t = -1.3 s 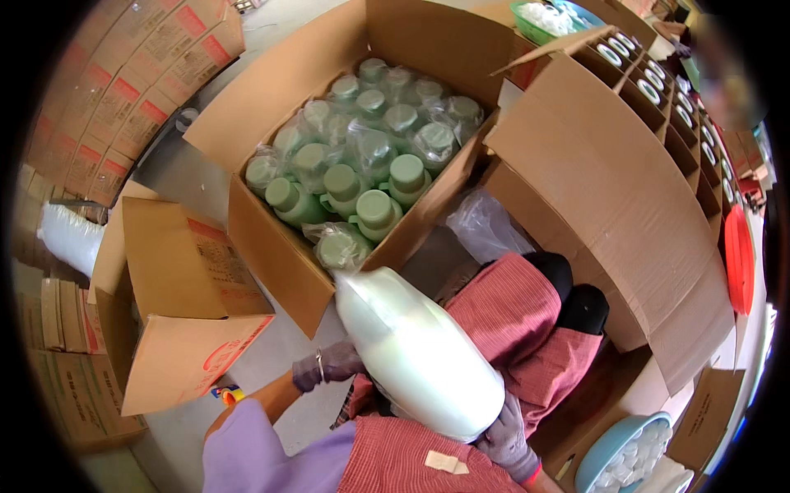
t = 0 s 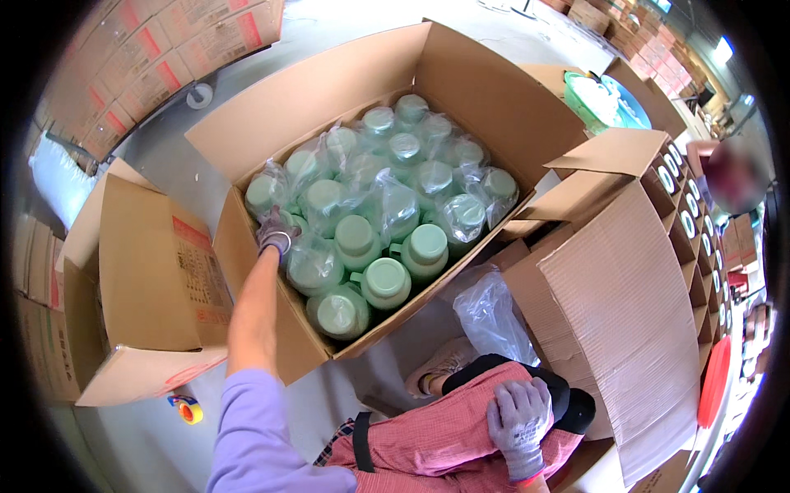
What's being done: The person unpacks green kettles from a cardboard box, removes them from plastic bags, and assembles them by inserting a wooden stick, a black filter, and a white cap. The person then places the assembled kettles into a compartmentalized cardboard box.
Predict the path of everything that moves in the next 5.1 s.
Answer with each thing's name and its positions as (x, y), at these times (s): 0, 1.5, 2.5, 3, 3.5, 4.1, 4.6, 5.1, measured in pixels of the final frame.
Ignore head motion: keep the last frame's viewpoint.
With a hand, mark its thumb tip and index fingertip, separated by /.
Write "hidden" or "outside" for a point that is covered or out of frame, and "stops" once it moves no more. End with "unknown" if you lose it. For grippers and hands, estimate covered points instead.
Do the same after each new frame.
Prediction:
green kettle body with handle: (289, 230) (553, 481) (526, 483) outside (637, 423) (595, 420) (582, 415) (605, 432)
green cup-shaped cap: hidden (530, 431) (739, 390) (727, 397) stops
wooden-handled knife: hidden (721, 391) (721, 391) (748, 359) (588, 464) (527, 461) (489, 485) outside
left hand: (299, 226)/(277, 201) (538, 461)/(559, 413) (521, 454)/(537, 430) outside/(614, 445) (571, 449)/(626, 425) (538, 453)/(560, 455) (522, 450)/(546, 446) (552, 465)/(570, 441)
right hand: (495, 402)/(502, 392) (552, 458)/(567, 424) (729, 364)/(736, 368) (734, 355)/(734, 356) (591, 479)/(599, 468) (534, 480)/(540, 482) (516, 479)/(498, 485) (521, 481)/outside

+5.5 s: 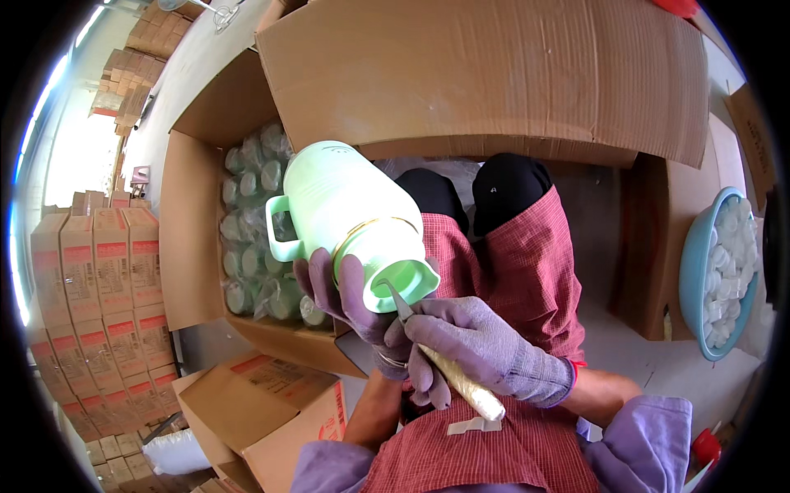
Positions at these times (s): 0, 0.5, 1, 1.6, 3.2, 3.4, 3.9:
green kettle body with handle: (352, 219) (341, 220) (311, 236) (474, 272) (474, 315) (474, 315) (494, 272)
wooden-handled knife: (447, 365) (417, 303) hidden outside stops
round green kettle base with black center: hidden hidden (428, 205) (476, 202) (457, 159) (498, 97) outside
left hand: (442, 293)/(375, 268) (419, 261)/(355, 249) (212, 300)/(204, 240) (374, 266)/(383, 245) (461, 260)/(440, 173) (491, 240)/(515, 214) (515, 240)/(524, 199)
right hand: (414, 321)/(400, 347) (431, 325)/(435, 304) unknown

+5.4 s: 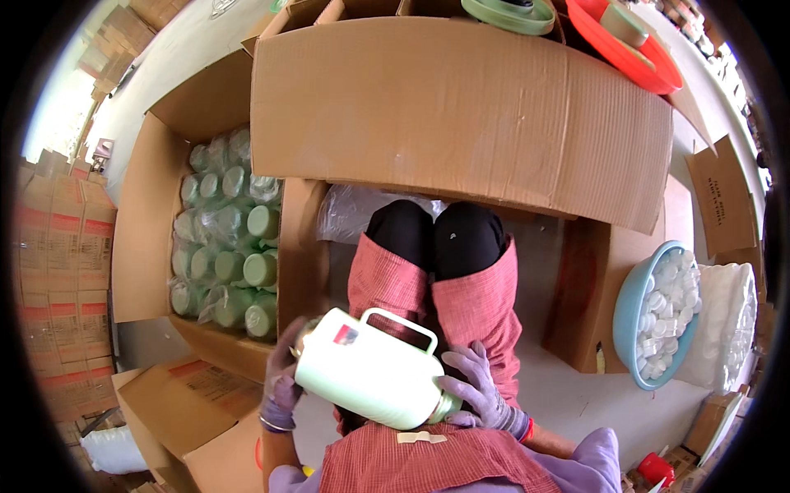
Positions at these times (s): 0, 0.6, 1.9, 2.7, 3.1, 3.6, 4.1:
green kettle body with handle: (373, 370) (329, 333) (427, 336) (406, 367) (406, 367) (406, 367) (415, 361)
round green kettle base with black center: (509, 11) (509, 11) (509, 11) (442, 159) (390, 192) (455, 221) (425, 302)
silvery glass liner: (304, 341) (363, 321) (432, 317) (417, 333) (417, 333) (417, 333) hidden
left hand: (308, 364)/(303, 317) (336, 349)/(326, 316) (422, 322)/(422, 297) (467, 234)/(453, 148) (341, 210)/(392, 186) (463, 307)/(481, 251) (413, 357)/(434, 302)
right hand: (444, 421)/(439, 376) (357, 378)/(339, 284) (655, 167)/(665, 148) (424, 180)/(428, 139) (427, 233)/(417, 184) (446, 249)/(426, 193) (437, 273)/(423, 252)

